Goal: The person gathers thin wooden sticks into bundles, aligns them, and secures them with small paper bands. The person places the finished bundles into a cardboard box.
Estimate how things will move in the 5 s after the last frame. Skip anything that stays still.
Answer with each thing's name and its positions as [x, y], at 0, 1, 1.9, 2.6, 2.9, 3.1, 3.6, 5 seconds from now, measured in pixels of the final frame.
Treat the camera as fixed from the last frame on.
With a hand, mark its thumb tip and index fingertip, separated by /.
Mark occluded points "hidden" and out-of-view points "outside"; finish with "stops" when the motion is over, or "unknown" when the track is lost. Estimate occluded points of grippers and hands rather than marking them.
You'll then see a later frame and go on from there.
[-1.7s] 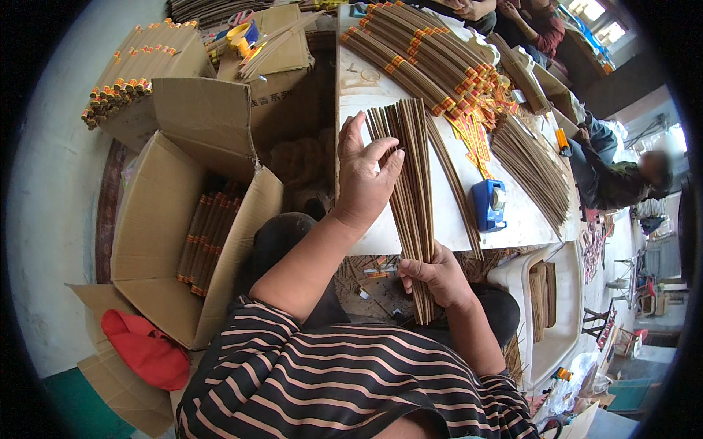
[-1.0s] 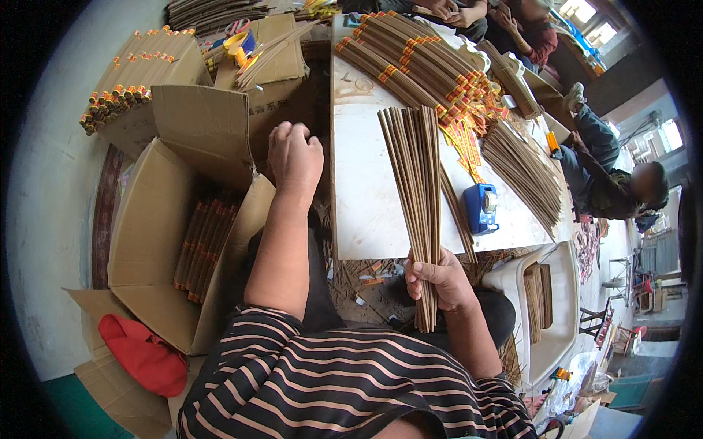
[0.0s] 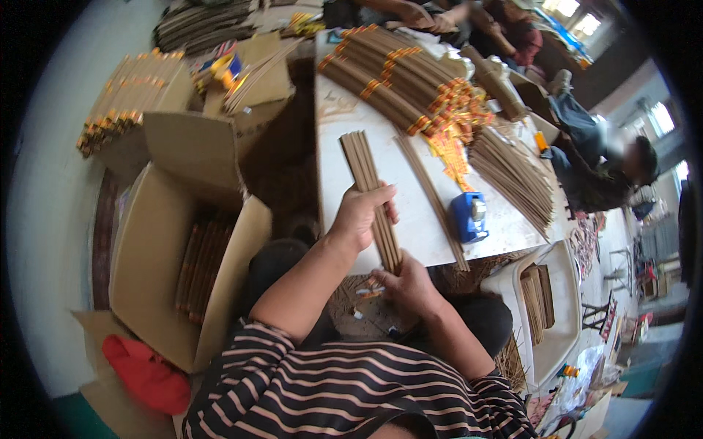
bundle of thin wooden sticks: [377, 212] [376, 227] [369, 233] [374, 226] [368, 221] [365, 223] [359, 226] [366, 224]
left hand: [393, 188]/[386, 190] [382, 181]/[378, 178] [369, 169]/[363, 173] [384, 182]/[377, 186] [375, 173]/[368, 177] [369, 168]/[363, 172] [353, 160]/[349, 162] [374, 173]/[367, 178]
right hand: [375, 270]/[386, 267] [372, 284]/[374, 278] [369, 286]/[374, 283] [370, 273]/[381, 268] [368, 273]/[378, 271] [363, 280]/[373, 275] stops

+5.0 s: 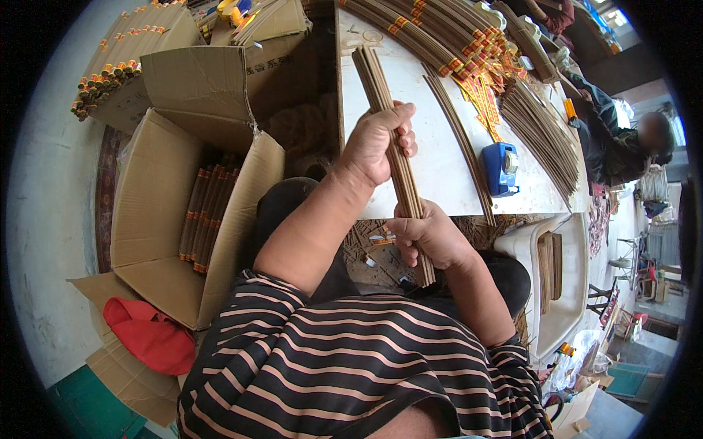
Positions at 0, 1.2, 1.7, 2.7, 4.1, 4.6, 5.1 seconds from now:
bundle of thin wooden sticks: [398, 162] [394, 160] [393, 163] [394, 156] [383, 139] [414, 153] [386, 171]
left hand: [410, 106]/[401, 112] [403, 104]/[395, 106] [399, 101]/[392, 103] [407, 112]/[398, 117] [383, 85]/[370, 100] [427, 113]/[422, 112] [381, 83]/[380, 96]
right hand: [390, 224]/[399, 224] [384, 226]/[395, 220] [387, 234]/[395, 228] [396, 208]/[412, 199] [545, 190]/[548, 191] [408, 207]/[413, 197] [383, 230]/[391, 231]

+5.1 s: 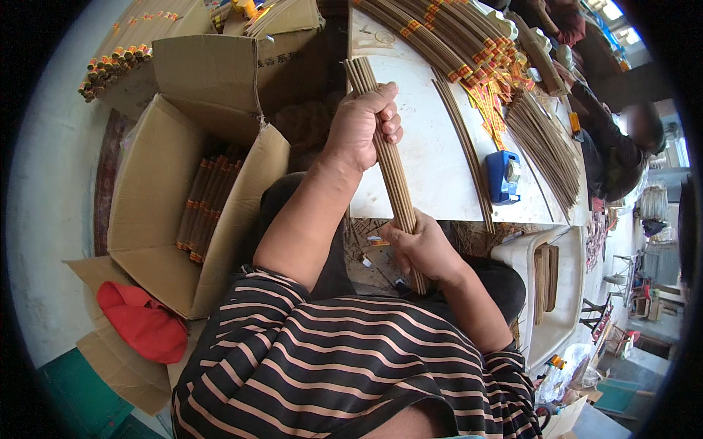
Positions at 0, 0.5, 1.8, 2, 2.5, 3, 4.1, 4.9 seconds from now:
bundle of thin wooden sticks: [390, 170] [389, 159] [394, 161] [389, 163] [389, 151] [386, 150] [392, 156] [382, 171]
left hand: [391, 83]/[389, 96] [391, 90]/[383, 96] [406, 107]/[396, 114] [397, 96]/[388, 108] [403, 97]/[392, 108] [398, 91]/[387, 111] [397, 96]/[389, 105] [376, 86]/[370, 90]
right hand: [384, 229]/[391, 230] [398, 214]/[415, 214] [391, 212]/[404, 211] [380, 225]/[394, 224] [392, 205]/[415, 190] [397, 204]/[409, 200] [473, 182]/[471, 174] [378, 221]/[391, 224]

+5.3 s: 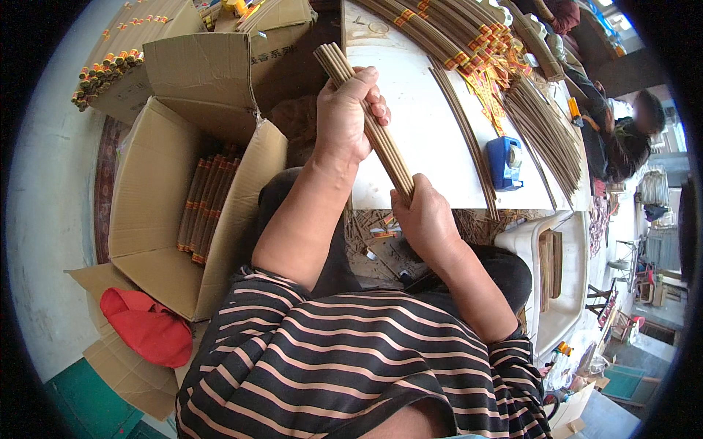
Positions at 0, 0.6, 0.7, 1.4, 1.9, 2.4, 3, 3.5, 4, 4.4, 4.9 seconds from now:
bundle of thin wooden sticks: [384, 151] [380, 142] [380, 146] [480, 116] [453, 108] [426, 116] [457, 100] [442, 98] [430, 69] [431, 66] [438, 117]
left hand: [376, 73]/[367, 79] [373, 72]/[369, 78] [368, 71]/[365, 78] [533, 124]/[522, 109] [500, 93]/[493, 83] [469, 20]/[447, 20] [543, 97]/[527, 81] [522, 95]/[507, 78] [509, 41]/[495, 31] [499, 89]/[482, 80] [478, 122]/[471, 108]
right hand: [397, 194]/[412, 199] [393, 190]/[408, 192] [397, 189]/[412, 193] [426, 127]/[431, 109] [409, 136]/[416, 118] [415, 181]/[428, 185] [408, 142]/[422, 146] [400, 142]/[411, 139] [394, 152]/[401, 153] [403, 149]/[412, 149] [400, 151]/[408, 132]

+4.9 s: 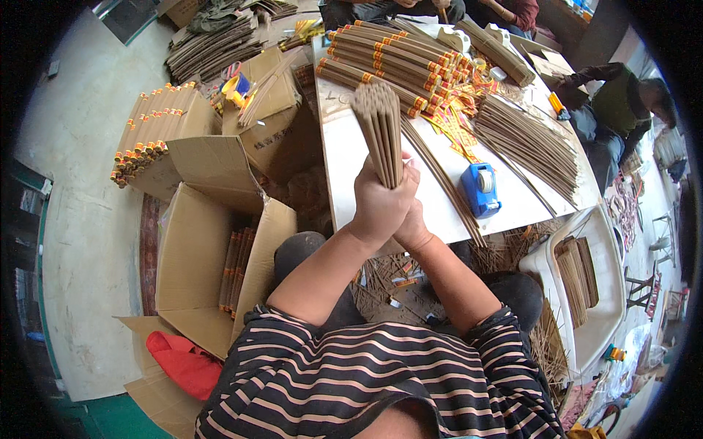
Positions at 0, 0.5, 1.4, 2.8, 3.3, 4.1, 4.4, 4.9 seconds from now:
bundle of thin wooden sticks: [388, 170] [362, 139] [366, 141] [421, 250] [394, 193] [383, 187] [418, 203] [399, 276]
red and yellow paper band: hidden hidden hidden hidden [465, 151] [430, 218] [430, 256] [416, 287]
left hand: [411, 165]/[401, 156] [392, 138]/[381, 130] [406, 163]/[393, 166] [423, 283]/[410, 280] [404, 228]/[396, 230] [412, 211]/[413, 200] [431, 256]/[422, 250] [406, 317]/[404, 293]
right hand: [372, 206]/[376, 188] [370, 205]/[377, 199] [362, 245]/[367, 233] [515, 120]/[512, 134] [469, 157]/[478, 152] [459, 243]/[465, 243] [454, 255]/[434, 242] [428, 290]/[429, 297]

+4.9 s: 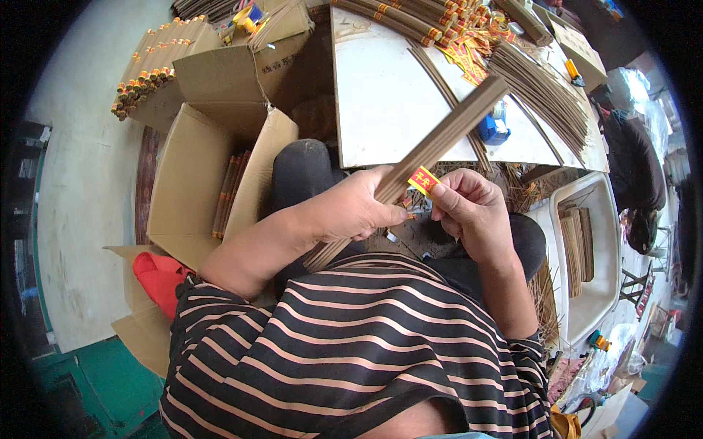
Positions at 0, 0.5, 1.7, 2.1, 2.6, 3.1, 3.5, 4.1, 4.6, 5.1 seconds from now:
bundle of thin wooden sticks: [406, 170] [409, 182] [403, 152] [401, 157] [399, 158] [398, 168] [407, 203] [412, 199] [411, 202] [409, 193]
red and yellow paper band: [424, 181] [405, 185] [412, 135] [409, 139] [407, 141] [402, 159] [403, 206] [410, 205] [407, 209] [406, 199]
left hand: [412, 213]/[410, 193] [414, 221]/[417, 200] [419, 175]/[417, 167] [416, 178]/[417, 170] [412, 181]/[412, 172] [404, 195]/[410, 176] [405, 229]/[404, 208] [400, 197]/[408, 222] [397, 195]/[408, 221] [398, 196]/[405, 201]
right hand: [437, 183]/[438, 193] [412, 189]/[418, 200] [415, 137]/[423, 150] [413, 140]/[422, 155] [412, 140]/[422, 156] [404, 162]/[416, 177] [405, 208]/[412, 220] [408, 211]/[414, 224] [407, 211]/[416, 225] [406, 207]/[415, 209]

